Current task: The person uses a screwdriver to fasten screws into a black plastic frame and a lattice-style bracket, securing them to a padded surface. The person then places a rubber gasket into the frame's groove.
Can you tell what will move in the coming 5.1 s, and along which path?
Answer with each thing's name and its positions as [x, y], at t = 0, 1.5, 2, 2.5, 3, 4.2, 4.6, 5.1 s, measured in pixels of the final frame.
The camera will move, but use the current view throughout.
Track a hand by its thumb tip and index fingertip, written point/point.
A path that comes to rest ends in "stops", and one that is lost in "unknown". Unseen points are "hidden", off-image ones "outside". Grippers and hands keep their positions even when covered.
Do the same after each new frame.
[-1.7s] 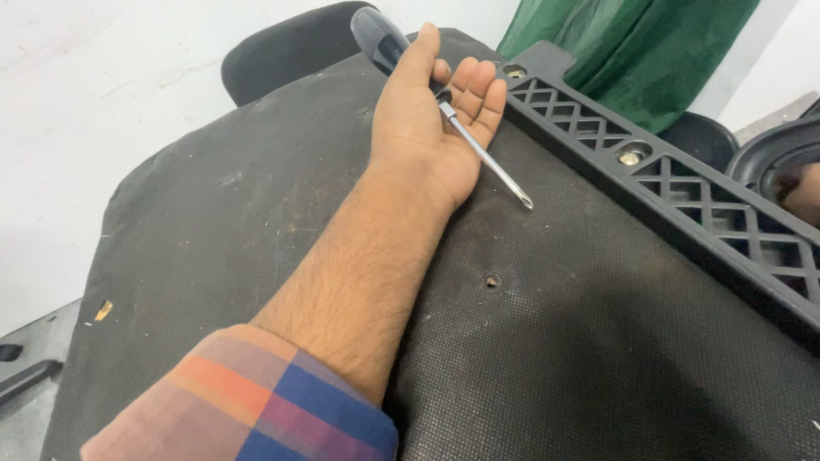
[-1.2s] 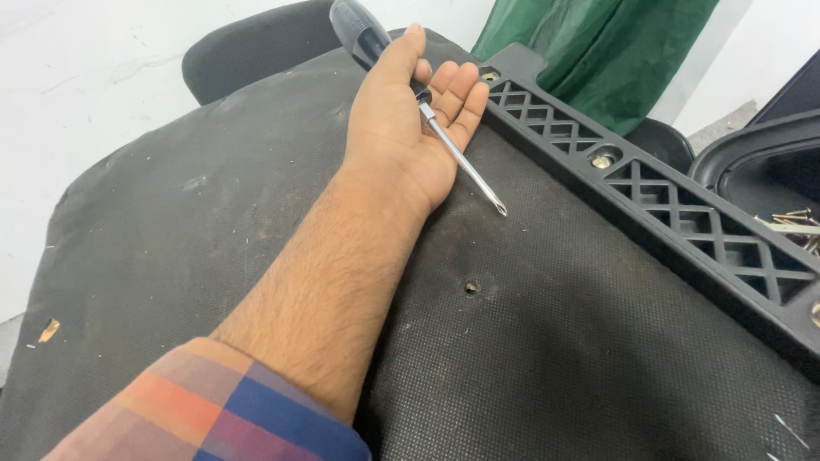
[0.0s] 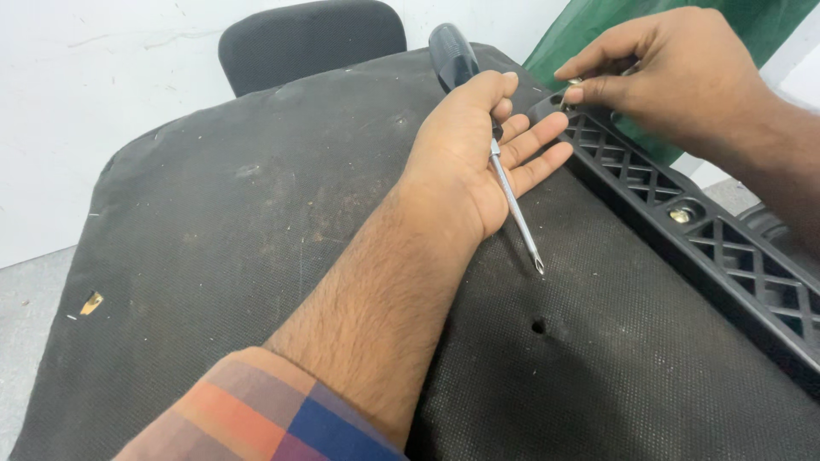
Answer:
black-handled screwdriver: [491, 138] [499, 139] [506, 129] [499, 129] [485, 124] outside outside outside
brass screw: [570, 90] hidden hidden hidden hidden [558, 127] stops
left hand: [507, 77]/[513, 101] [542, 117]/[524, 128] [552, 109]/[536, 116] [561, 109]/[540, 116] [526, 93]/[514, 102] outside [587, 42]/[595, 12] [583, 53]/[571, 51]
right hand: [574, 94]/[570, 75] [547, 110]/[546, 98] [550, 112]/[548, 106] [551, 116]/[551, 116] [540, 119]/[560, 112] [540, 103]/[541, 89] [568, 75]/[553, 82] [566, 83]/[562, 84]

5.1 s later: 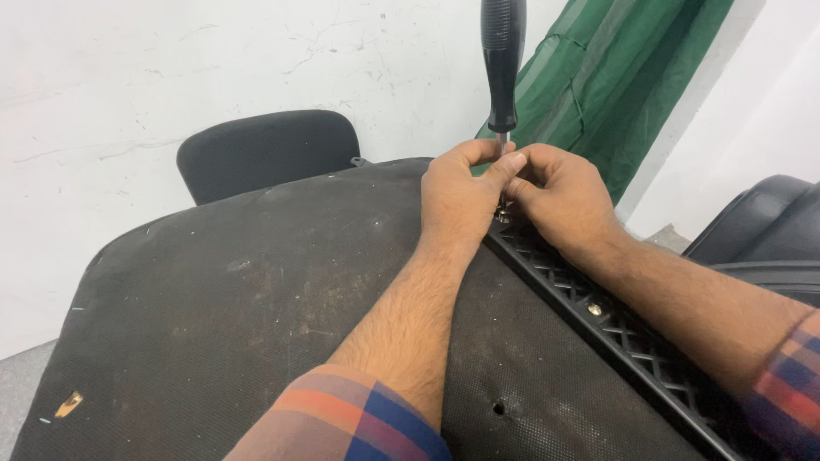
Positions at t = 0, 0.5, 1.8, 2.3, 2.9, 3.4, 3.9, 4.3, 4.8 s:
black-handled screwdriver: [502, 113] [508, 115] [508, 112] [516, 111] [530, 115] [524, 114] stops
left hand: [517, 157]/[508, 153] [509, 153]/[508, 162] [509, 168]/[504, 171] [516, 168]/[504, 169] [515, 164]/[519, 159] [512, 165]/[526, 169] [516, 165]/[514, 168] [510, 162]/[515, 157] [506, 171]/[506, 173]
right hand: [506, 178]/[502, 177] [496, 190]/[489, 192] [505, 192]/[502, 187] [505, 196]/[507, 191] [510, 195]/[508, 197] [506, 196]/[499, 190] [508, 194]/[512, 191] [510, 192]/[506, 192] [506, 195]/[498, 196]

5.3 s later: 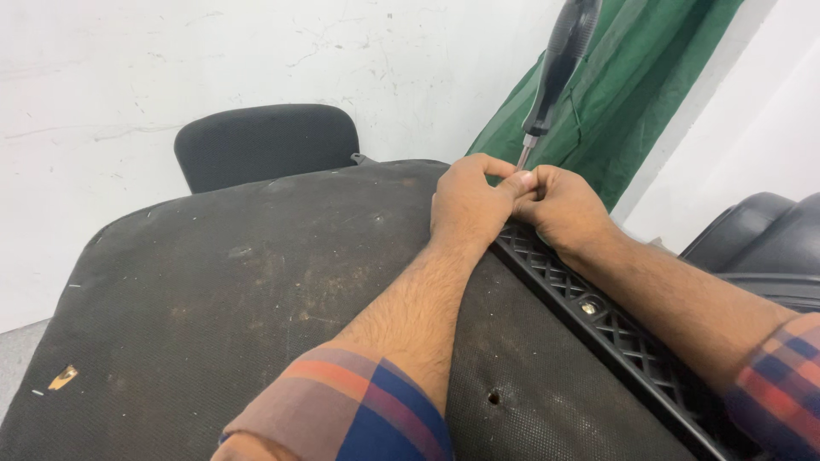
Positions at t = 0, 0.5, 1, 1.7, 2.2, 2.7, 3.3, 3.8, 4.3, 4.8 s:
black-handled screwdriver: [536, 123] [531, 120] [553, 134] [582, 139] [567, 131] stops
left hand: [527, 177]/[511, 182] [516, 173]/[522, 173] [569, 193]/[549, 192] [562, 193]/[550, 189] [550, 184]/[547, 187] [542, 191]/[552, 199] [526, 207]/[542, 204] [519, 202]/[544, 202] [515, 204]/[544, 201] [522, 205]/[544, 203]
right hand: [508, 199]/[511, 199] [513, 200]/[511, 199] [548, 216]/[546, 212] [542, 214]/[542, 212] [547, 213]/[556, 191] [569, 118]/[632, 4] [565, 99]/[605, 50] [554, 103]/[598, 34] [559, 103]/[593, 10] [564, 110]/[603, 6]

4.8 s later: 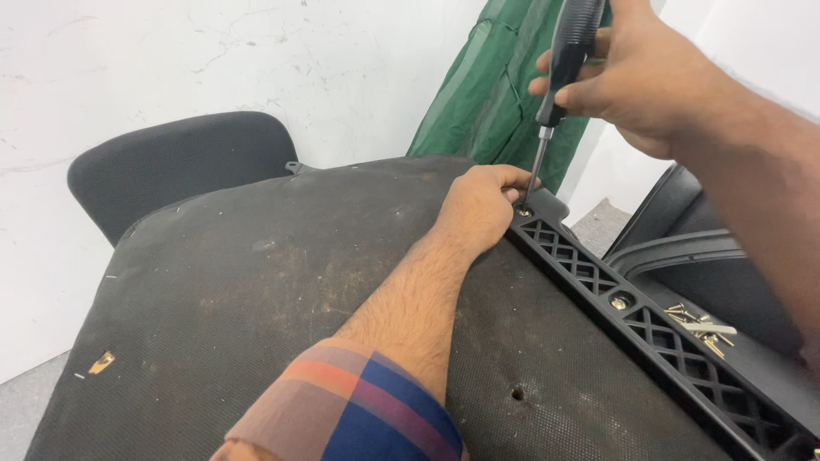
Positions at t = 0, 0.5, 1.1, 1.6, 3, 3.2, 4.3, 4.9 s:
left hand: [514, 189]/[534, 184] [518, 190]/[532, 184] [517, 191]/[531, 186] [517, 190]/[531, 186] [535, 187]/[530, 190] [535, 188]/[530, 190] [526, 195]/[530, 187] [527, 194]/[528, 184]
right hand: [552, 89]/outside [546, 91]/outside [549, 115]/[600, 17] [549, 95]/[587, 15] [534, 102]/[580, 8] [549, 107]/[591, 2] [561, 99]/[599, 6] [542, 110]/outside

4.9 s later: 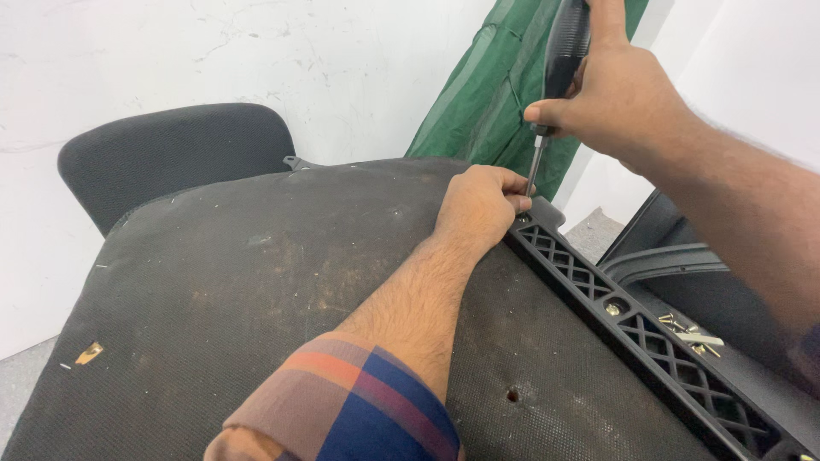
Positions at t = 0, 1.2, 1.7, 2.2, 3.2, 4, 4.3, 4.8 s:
black-handled screwdriver: [546, 118] [558, 123] [549, 118] [551, 128] [536, 131] [549, 128] [546, 126] outside
left hand: [528, 200]/[529, 191] [524, 201]/[532, 193] [524, 198]/[532, 190] [522, 205]/[528, 194] [519, 206]/[528, 199] [517, 208]/[527, 197] [543, 229]/[523, 174] [671, 453]/[683, 359]
right hand: [547, 118]/[595, 11] [557, 115]/[605, 17] [543, 114]/[603, 5] [547, 122]/[563, 90] [536, 118]/[567, 56] [555, 116]/[589, 13] [544, 128]/[576, 9] outside

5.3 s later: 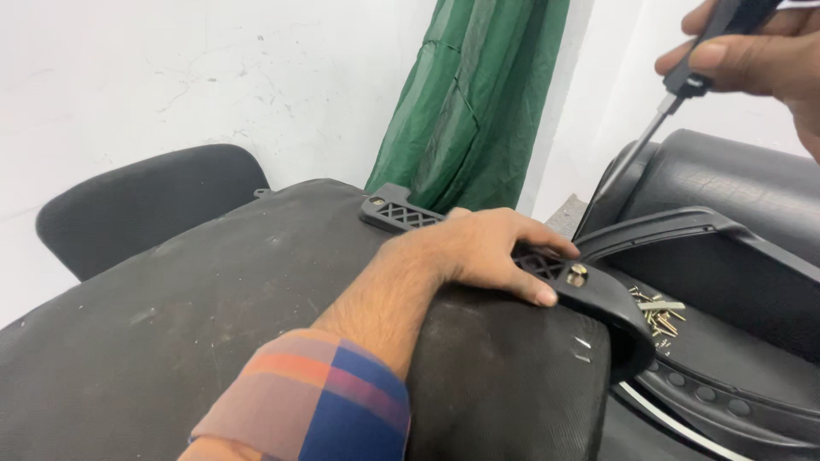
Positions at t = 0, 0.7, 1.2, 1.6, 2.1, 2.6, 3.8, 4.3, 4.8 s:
black-handled screwdriver: [683, 85] [673, 148] [650, 157] [641, 166] [626, 162] [626, 163] [634, 168] [642, 171] [655, 169]
left hand: [548, 308]/[562, 256] [582, 294]/[594, 281] [584, 295]/[600, 277] [586, 294]/[599, 280] [584, 292]/[597, 282] [584, 291]/[600, 278] [630, 254]/[610, 246] [636, 255]/[627, 230] [621, 239]/[645, 237]
right hand: [700, 56]/[696, 34] [677, 112]/[679, 90] [658, 122]/[687, 39] [656, 128]/outside [635, 127]/outside [652, 126]/outside [636, 100]/[658, 32] [637, 102]/[644, 57] [647, 98]/[676, 8]

